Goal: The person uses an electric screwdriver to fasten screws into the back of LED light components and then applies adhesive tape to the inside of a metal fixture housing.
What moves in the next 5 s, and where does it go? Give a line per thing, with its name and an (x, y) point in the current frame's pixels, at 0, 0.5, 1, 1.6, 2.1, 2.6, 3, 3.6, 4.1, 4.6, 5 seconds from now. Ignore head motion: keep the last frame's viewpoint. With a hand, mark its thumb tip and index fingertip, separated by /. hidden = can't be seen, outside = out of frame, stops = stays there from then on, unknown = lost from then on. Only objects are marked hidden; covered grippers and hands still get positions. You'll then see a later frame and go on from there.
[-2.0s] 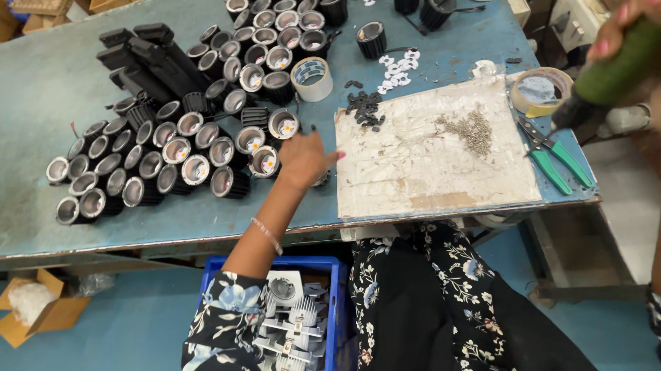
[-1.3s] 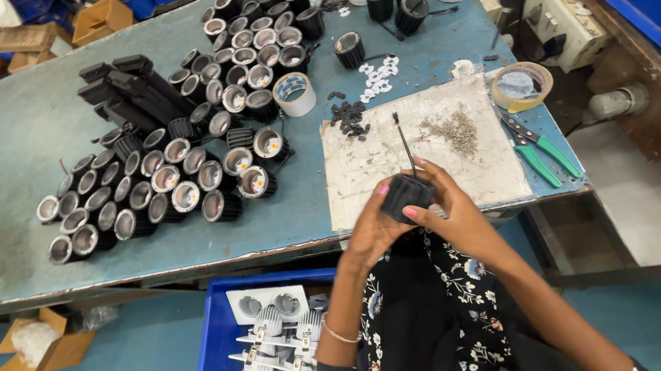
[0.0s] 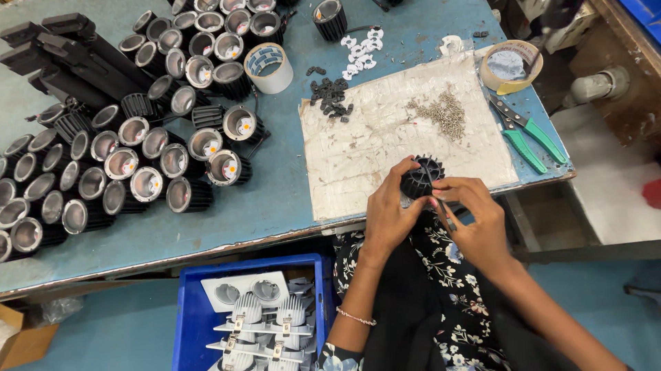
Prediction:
small black plastic cable clip: hidden hidden (350, 105) (400, 119) (428, 165) (426, 168) (423, 165) (426, 168) (425, 161) (432, 159) (431, 160)
left hand: (429, 198)/(413, 163) (422, 198)/(428, 173) (430, 198)/(433, 175) (430, 197)/(433, 174) (424, 195)/(428, 175) (420, 195)/(428, 176) (419, 172)/(421, 161) (418, 171)/(422, 160) (419, 171)/(422, 164) (427, 169)/(428, 163) (427, 170)/(429, 164)
right hand: (434, 201)/(438, 192) (442, 208)/(434, 195) (353, 107)/(349, 98) (408, 125)/(409, 115) (438, 170)/(434, 161) (438, 175)/(430, 165) (435, 176)/(432, 167) (443, 188)/(426, 177) (449, 187)/(433, 164) (462, 177)/(451, 158) (471, 134)/(473, 127)

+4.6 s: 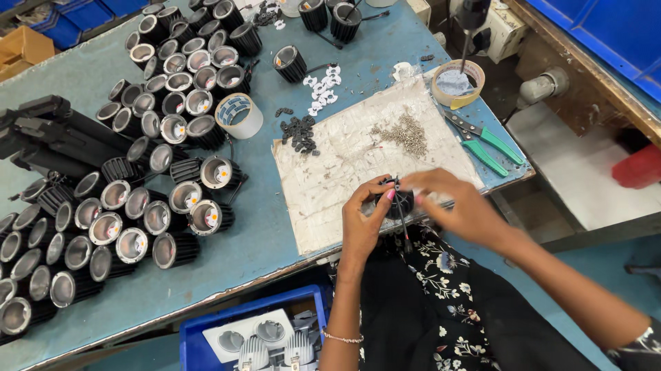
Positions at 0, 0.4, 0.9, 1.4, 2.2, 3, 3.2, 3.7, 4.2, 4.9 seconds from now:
green electric screwdriver: (473, 15) (473, 15) (473, 15) (473, 15) (473, 15) (427, 27) (415, 22) (416, 7) (427, 33) (376, 121)
right hand: (423, 197)/(409, 182) (429, 153)/(430, 146) (426, 143)/(432, 138) (404, 58)/(405, 58) (445, 83)/(450, 76) (421, 93)/(427, 87) (409, 92)/(416, 88) (406, 87)/(415, 80) outside (440, 57)/(411, 81)

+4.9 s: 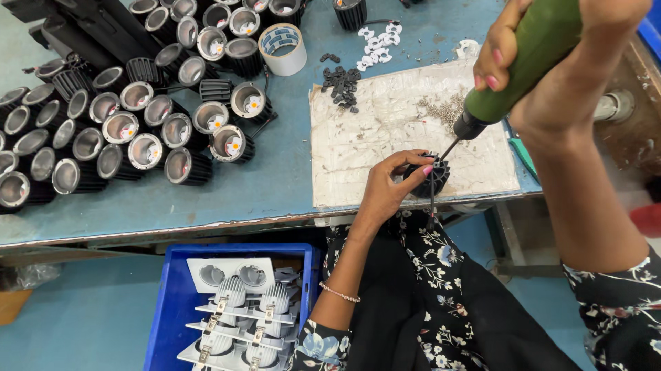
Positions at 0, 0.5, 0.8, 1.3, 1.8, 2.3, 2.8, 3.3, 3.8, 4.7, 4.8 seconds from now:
green electric screwdriver: (522, 60) (481, 65) (476, 71) (484, 77) (482, 79) (485, 91) (532, 66) (650, 62) outside outside (660, 111)
left hand: (428, 170)/(430, 163) (427, 170)/(431, 161) (427, 170)/(430, 159) (433, 197)/(428, 166) (434, 196)/(428, 167) (439, 197)/(429, 167) (440, 194)/(427, 165) (404, 144)/(425, 125) (440, 103)/(437, 100) (346, 172)/(350, 179) (389, 207)/(398, 215)
right hand: (599, 12)/(526, 44) (565, 18)/(507, 47) (543, 23)/(499, 48) (536, 13)/(495, 45) (528, 8)/(495, 35) (512, 30)/(485, 55) outside/(552, 20) outside/(638, 44) outside/(652, 52) outside/(651, 89) outside/(646, 96)

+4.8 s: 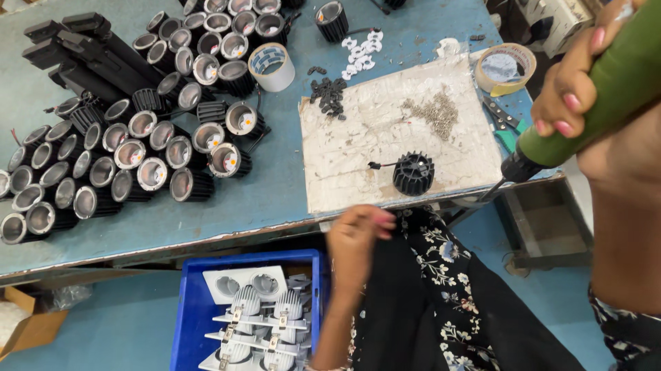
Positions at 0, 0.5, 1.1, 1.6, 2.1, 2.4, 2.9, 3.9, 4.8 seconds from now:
green electric screwdriver: (599, 98) (531, 130) (517, 137) (554, 104) (544, 21) hidden hidden (486, 39) (486, 39)
left hand: (375, 210)/(385, 217) (437, 218)/(430, 190) (442, 217)/(432, 186) (429, 207)/(419, 184) (400, 170)/(400, 159) (406, 181)/(406, 170) (407, 196)/(409, 182) (423, 202)/(426, 183) (412, 171)/(418, 156)
right hand: (659, 53)/(598, 81) (632, 82)/(556, 106) (646, 105)/(544, 107) (650, 40)/(565, 65) (593, 37)/(593, 11) (440, 172)/(424, 161) (442, 172)/(415, 166) (423, 171)/(417, 164) (430, 204)/(432, 179)

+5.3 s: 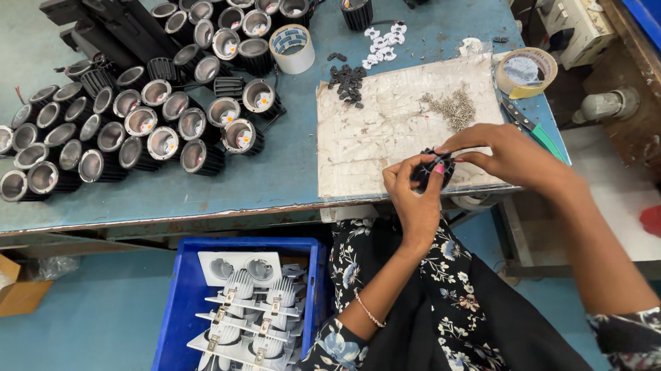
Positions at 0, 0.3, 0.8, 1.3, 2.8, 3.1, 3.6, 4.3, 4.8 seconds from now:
green electric screwdriver: (558, 16) (558, 16) (558, 16) (568, 4) (503, 79) (484, 51) outside outside (491, 8)
right hand: (457, 158)/(445, 147) (459, 168)/(452, 156) (458, 177)/(453, 163) (552, 41)/(555, 42) (565, 81)/(577, 100) (547, 51)/(549, 71) (548, 5)/(501, 32) outside/(484, 26) outside/(499, 26)

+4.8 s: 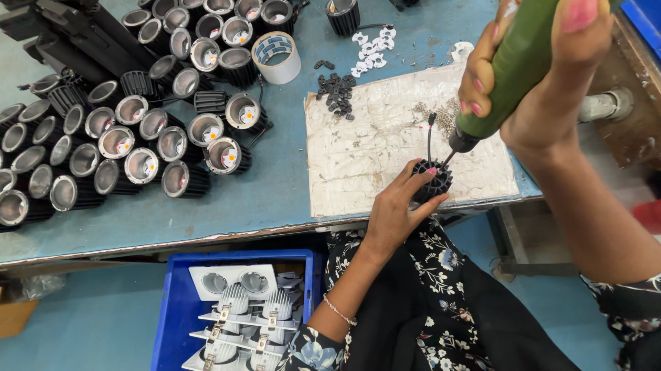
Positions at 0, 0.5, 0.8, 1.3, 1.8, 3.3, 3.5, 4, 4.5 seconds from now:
green electric screwdriver: (511, 72) (519, 66) (533, 63) (579, 78) (591, 81) (563, 110) (547, 124) (547, 133) (547, 94)
left hand: (445, 198)/(431, 172) (449, 199)/(431, 169) (449, 187)/(438, 166) (436, 185)/(442, 175) (446, 190)/(449, 178) (443, 207)/(436, 176) stops
right hand: (575, 28)/(503, 57) (590, 16)/(515, 48) (652, 14)/(529, 51) outside/(584, 89) outside/(585, 64) (589, 57)/(606, 49) (551, 102)/(577, 109) (580, 111)/(589, 121) (599, 49)/(549, 72)

